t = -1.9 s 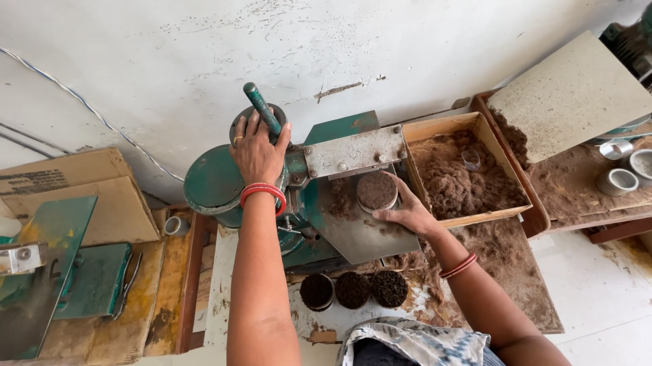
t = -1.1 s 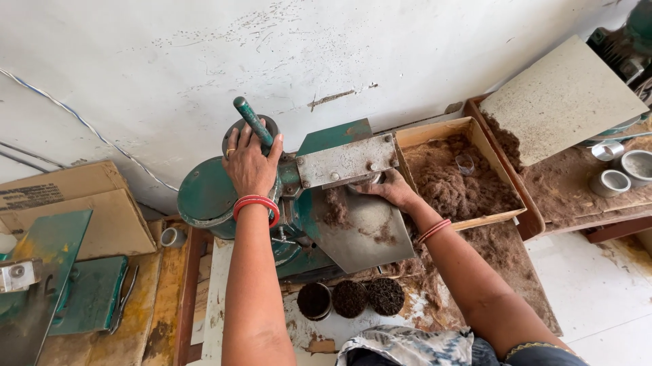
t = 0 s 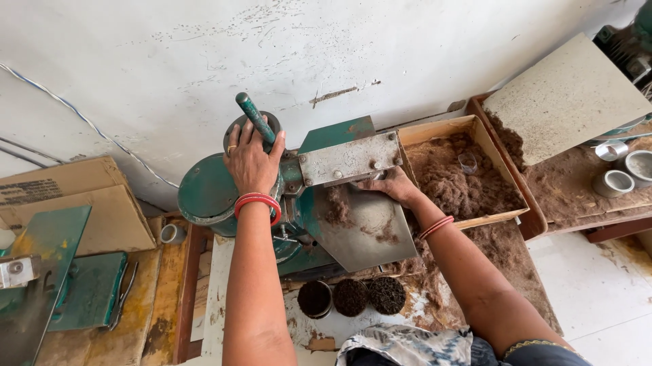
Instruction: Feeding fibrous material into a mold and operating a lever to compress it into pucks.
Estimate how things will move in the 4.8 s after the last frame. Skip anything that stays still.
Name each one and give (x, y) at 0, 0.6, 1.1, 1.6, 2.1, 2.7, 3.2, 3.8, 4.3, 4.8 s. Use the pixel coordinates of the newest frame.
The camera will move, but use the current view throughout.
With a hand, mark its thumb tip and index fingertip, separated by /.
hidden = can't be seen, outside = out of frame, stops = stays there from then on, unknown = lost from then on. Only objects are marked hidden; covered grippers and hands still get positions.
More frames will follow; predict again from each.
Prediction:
metal mold cup packed with brown fiber: (365, 182) (376, 201) (367, 186) (402, 216) (348, 339) (313, 326) (285, 315) stops
metal mold cup filled with dark fiber: (315, 299) (315, 299) (315, 299) (315, 299) (315, 299) (318, 289) (330, 252) (391, 235) (377, 198) (370, 190)
left hand: (285, 136)/(267, 122) (285, 134)/(268, 121) (286, 136)/(268, 122) (288, 127)/(269, 116) (298, 116)/(285, 115) (307, 118)/(285, 102) (306, 120)/(285, 103) (299, 123)/(277, 111) (289, 132)/(270, 119) (284, 135)/(266, 121)
right hand: (365, 184)/(372, 164) (381, 229)/(384, 179) (367, 196)/(374, 169) (398, 237)/(405, 196) (348, 360)/(354, 318) (325, 303)/(313, 278) (329, 260)/(329, 225) (384, 254)/(405, 198) (375, 221)/(389, 179) (369, 212)/(388, 172)

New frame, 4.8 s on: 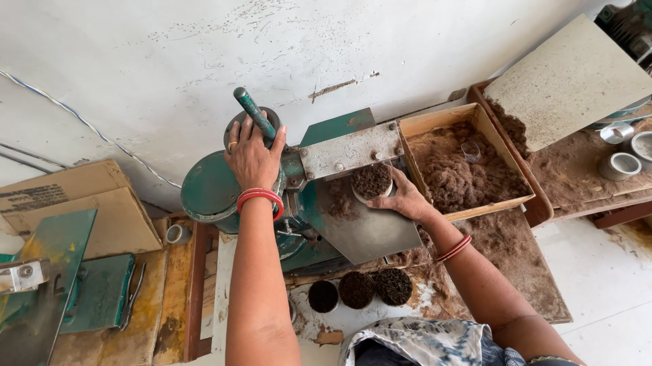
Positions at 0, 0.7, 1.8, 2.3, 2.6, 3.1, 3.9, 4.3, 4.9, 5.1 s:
metal mold cup filled with dark fiber: (372, 183) (365, 180) (366, 189) (363, 182) (365, 188) (369, 196) (363, 182) (373, 203) (371, 189) (368, 184)
right hand: (370, 205)/(389, 166) (364, 191)/(377, 160) (368, 204)/(380, 168) (364, 188)/(369, 161) (364, 199)/(370, 167) (369, 215)/(379, 175) (364, 189)/(366, 164) (384, 215)/(381, 190) (372, 205)/(381, 180) (367, 196)/(369, 170)

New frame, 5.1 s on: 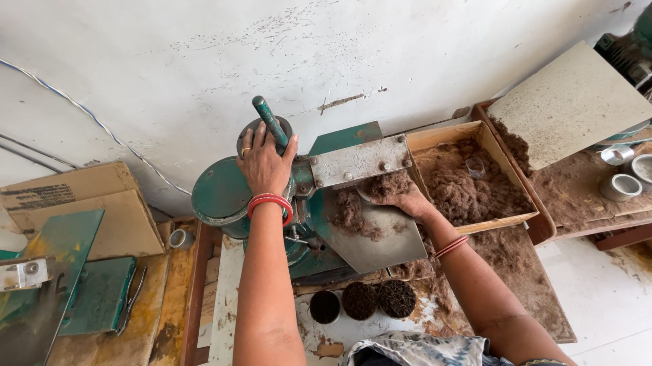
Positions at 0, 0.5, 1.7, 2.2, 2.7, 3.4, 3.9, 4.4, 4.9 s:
metal mold cup filled with dark fiber: (378, 189) (378, 198) (374, 186) (381, 205) (377, 194) (379, 197) (379, 196) (375, 185) (381, 206)
right hand: (375, 202)/(377, 177) (379, 217)/(396, 184) (370, 193)/(379, 167) (393, 227)/(403, 195) (374, 209)/(396, 180) (379, 218)/(394, 184) (377, 215)/(388, 185) (371, 194)/(379, 168) (391, 225)/(396, 193)

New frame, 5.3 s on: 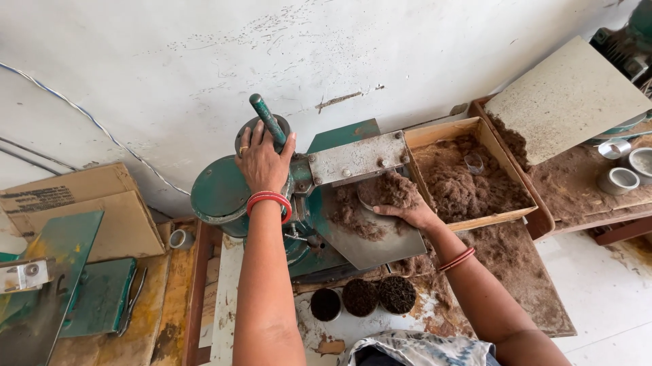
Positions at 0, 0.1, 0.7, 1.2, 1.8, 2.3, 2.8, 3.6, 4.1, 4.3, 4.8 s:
metal mold cup filled with dark fiber: (378, 194) (376, 191) (376, 188) (379, 196) (376, 183) (384, 205) (385, 207) (371, 180) (379, 197) (379, 199) (374, 188)
right hand: (375, 211)/(388, 174) (373, 207)/(387, 173) (373, 201)/(381, 173) (378, 218)/(392, 177) (370, 193)/(379, 166) (404, 217)/(398, 181) (385, 234)/(397, 183) (371, 192)/(383, 166) (381, 217)/(389, 177) (385, 224)/(388, 177) (373, 200)/(390, 170)

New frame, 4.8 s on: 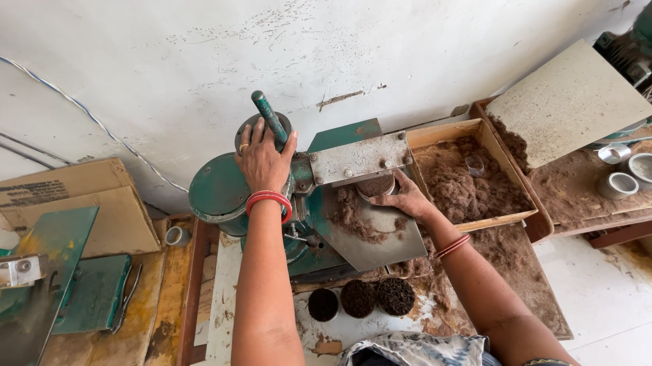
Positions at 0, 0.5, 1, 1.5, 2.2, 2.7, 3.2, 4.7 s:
metal mold cup filled with dark fiber: (376, 187) (375, 185) (380, 196) (374, 183) (381, 200) (374, 187) (376, 184) (385, 203)
right hand: (375, 200)/(392, 169) (379, 194)/(396, 171) (379, 215)/(386, 177) (376, 192)/(383, 167) (392, 220)/(392, 179) (374, 199)/(387, 168) (380, 193)/(388, 167) (391, 228)/(391, 184)

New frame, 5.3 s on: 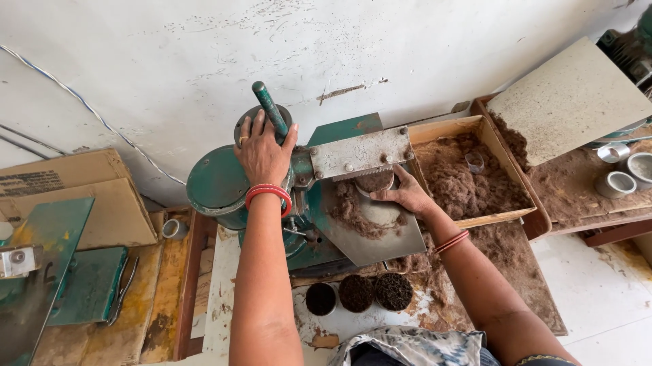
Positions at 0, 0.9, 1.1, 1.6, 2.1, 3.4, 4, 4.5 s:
metal mold cup filled with dark fiber: (374, 183) (382, 196) (377, 186) (374, 175) (382, 198) (382, 200) (373, 182) (379, 189)
right hand: (374, 195)/(381, 166) (381, 223)/(387, 174) (378, 205)/(392, 170) (372, 180)/(373, 166) (391, 223)/(391, 181) (391, 223)/(391, 180) (374, 193)/(387, 165) (381, 207)/(398, 171)

